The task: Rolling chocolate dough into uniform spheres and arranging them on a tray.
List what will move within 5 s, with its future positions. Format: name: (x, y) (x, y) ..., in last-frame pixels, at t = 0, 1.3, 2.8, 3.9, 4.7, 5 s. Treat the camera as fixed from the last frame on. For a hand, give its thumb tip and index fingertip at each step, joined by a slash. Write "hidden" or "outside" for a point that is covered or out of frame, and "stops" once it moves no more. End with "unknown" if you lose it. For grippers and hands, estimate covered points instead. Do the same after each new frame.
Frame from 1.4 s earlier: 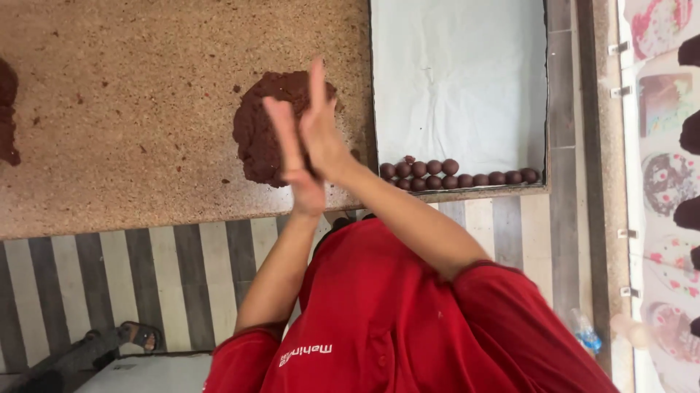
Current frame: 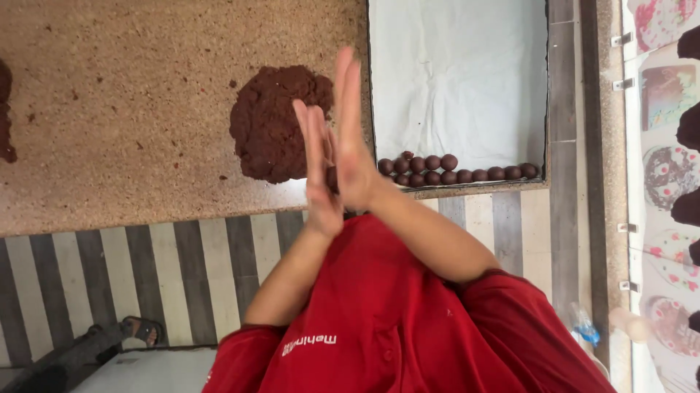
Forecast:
chocolate dough ball: (332, 178) (333, 185) (335, 195) (381, 190) (470, 151) (453, 160)
left hand: (294, 180)/(290, 106) (317, 193)/(301, 107) (313, 189)/(279, 102) (351, 189)/(348, 110) (403, 162)/(403, 154) (391, 157)/(395, 152)
right hand: (340, 182)/(347, 82) (353, 188)/(362, 108) (376, 172)/(358, 94) (442, 167)/(417, 86) (453, 156)/(457, 150) (454, 154)/(453, 155)

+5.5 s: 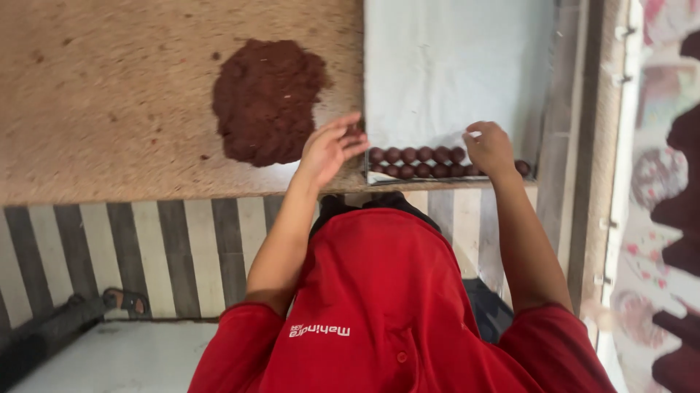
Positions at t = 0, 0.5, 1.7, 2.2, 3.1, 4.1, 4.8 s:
chocolate dough ball: hidden hidden (284, 135) (279, 152) (299, 144) hidden hidden
left hand: (343, 128)/(357, 116) (237, 184)/(241, 174) (257, 117)/(278, 118) (261, 133)/(270, 132) (286, 125)/(295, 120) (247, 164)/(242, 85) (192, 159)/(204, 91)
right hand: (459, 142)/(460, 138) (283, 170)/(274, 125) (324, 135)/(317, 115) (339, 122)/(333, 119) (305, 149)/(303, 142) (255, 92)/(264, 20) (245, 174)/(248, 103)

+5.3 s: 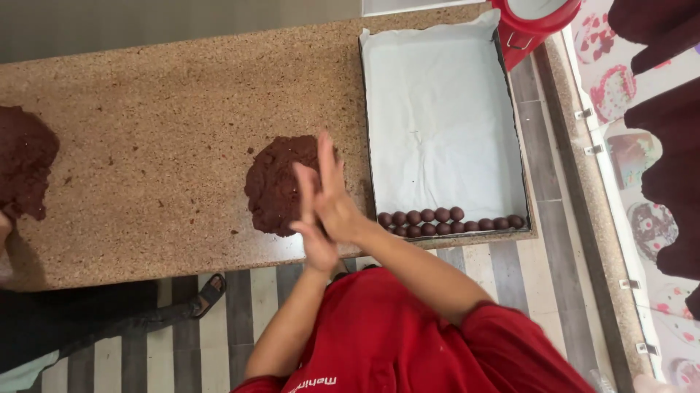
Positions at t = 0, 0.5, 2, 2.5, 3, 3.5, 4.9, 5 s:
chocolate dough ball: hidden hidden (321, 224) (316, 227) (344, 223) (369, 216) (395, 228) (414, 226)
left hand: (294, 223)/(299, 166) (278, 222)/(282, 170) (286, 226)/(275, 162) (300, 222)/(287, 160) (306, 222)/(293, 156) (354, 240)/(345, 174) (371, 207)/(362, 157) (353, 203)/(334, 162)
right hand: (325, 196)/(337, 139) (331, 247)/(335, 161) (365, 221)/(353, 140) (359, 240)/(333, 168) (378, 223)/(365, 159) (401, 207)/(386, 135) (402, 206)/(370, 216) (417, 223)/(399, 225)

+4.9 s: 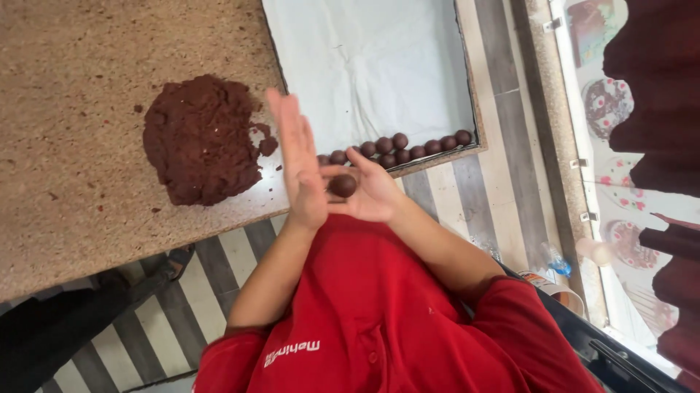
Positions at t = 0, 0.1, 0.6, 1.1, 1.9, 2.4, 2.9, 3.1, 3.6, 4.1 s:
chocolate dough ball: (342, 186) (367, 173) (420, 137) stops
chocolate dough ball: hidden hidden hidden hidden (244, 120) (265, 142) hidden hidden hidden hidden
left hand: (302, 176)/(281, 103) (281, 171)/(250, 115) (209, 200)/(188, 172) (195, 206)/(180, 189) (241, 134)/(228, 113) (241, 125)/(262, 124) (168, 168)/(172, 120) (177, 175)/(173, 107) (209, 216)/(214, 139) (221, 209)/(218, 128)
right hand: (354, 143)/(319, 164) (375, 157)/(356, 163) (415, 128)/(420, 128) (307, 125)/(304, 104) (286, 115)/(271, 103) (271, 115)/(270, 103) (180, 194)/(164, 141) (208, 192)/(191, 130) (212, 192)/(220, 89) (248, 261)/(218, 193)

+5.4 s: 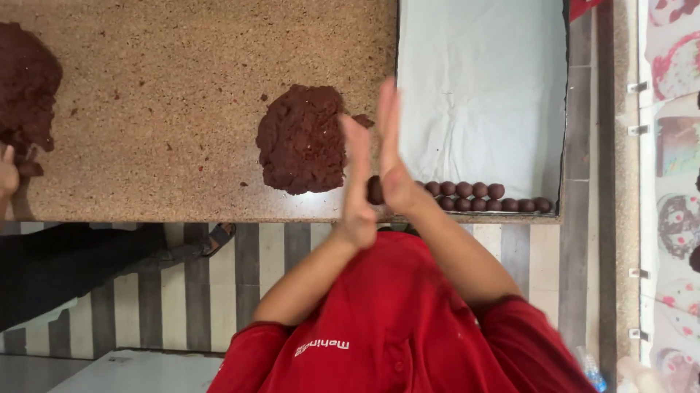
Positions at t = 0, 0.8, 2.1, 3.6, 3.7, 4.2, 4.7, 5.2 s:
chocolate dough ball: (375, 190) (365, 202) (391, 193) (521, 210) (519, 202) (492, 195) (498, 191) (498, 191)
small chocolate dough piece: hidden hidden hidden hidden hidden hidden (344, 131) (364, 139)
left hand: (355, 202)/(349, 121) (352, 205)/(339, 132) (354, 188)/(338, 110) (472, 217)/(487, 190) (464, 218)/(483, 191) (464, 209)/(473, 177) (304, 210)/(304, 202) (303, 189)/(306, 181)
right hand: (400, 175)/(399, 92) (427, 182)/(414, 99) (417, 187)/(412, 108) (498, 216)/(506, 208) (493, 209)/(503, 201) (489, 194)/(488, 194) (350, 146)/(346, 110) (364, 136)/(363, 132)

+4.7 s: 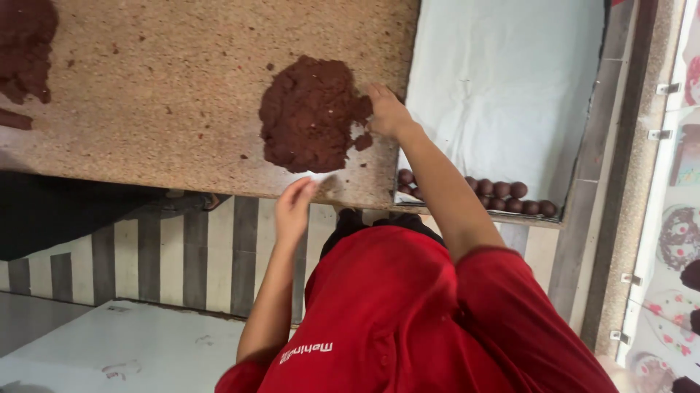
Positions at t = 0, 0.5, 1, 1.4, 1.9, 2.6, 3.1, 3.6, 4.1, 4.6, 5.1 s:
small chocolate dough piece: (362, 108) (382, 120) (375, 130) (368, 142) (352, 165) (323, 183) (311, 190) (339, 173) (325, 168) hidden hidden
left hand: (309, 187)/(311, 178) (311, 165)/(316, 157) (371, 116)/(369, 130) (310, 132)/(346, 94) (309, 167)/(325, 96) (310, 170)/(342, 131) (287, 168)/(306, 182) (329, 149)/(343, 149) (319, 153)/(323, 137) (275, 162)/(284, 107) (314, 191)/(321, 118)
right hand: (366, 125)/(368, 85) (383, 116)/(382, 111) (383, 120)/(360, 132) (298, 141)/(310, 94) (352, 152)/(385, 80) (333, 200)/(352, 131) (363, 156)/(361, 131) (336, 168)/(333, 157) (344, 128)/(345, 111) (306, 166)/(344, 113) (363, 174)/(387, 92)

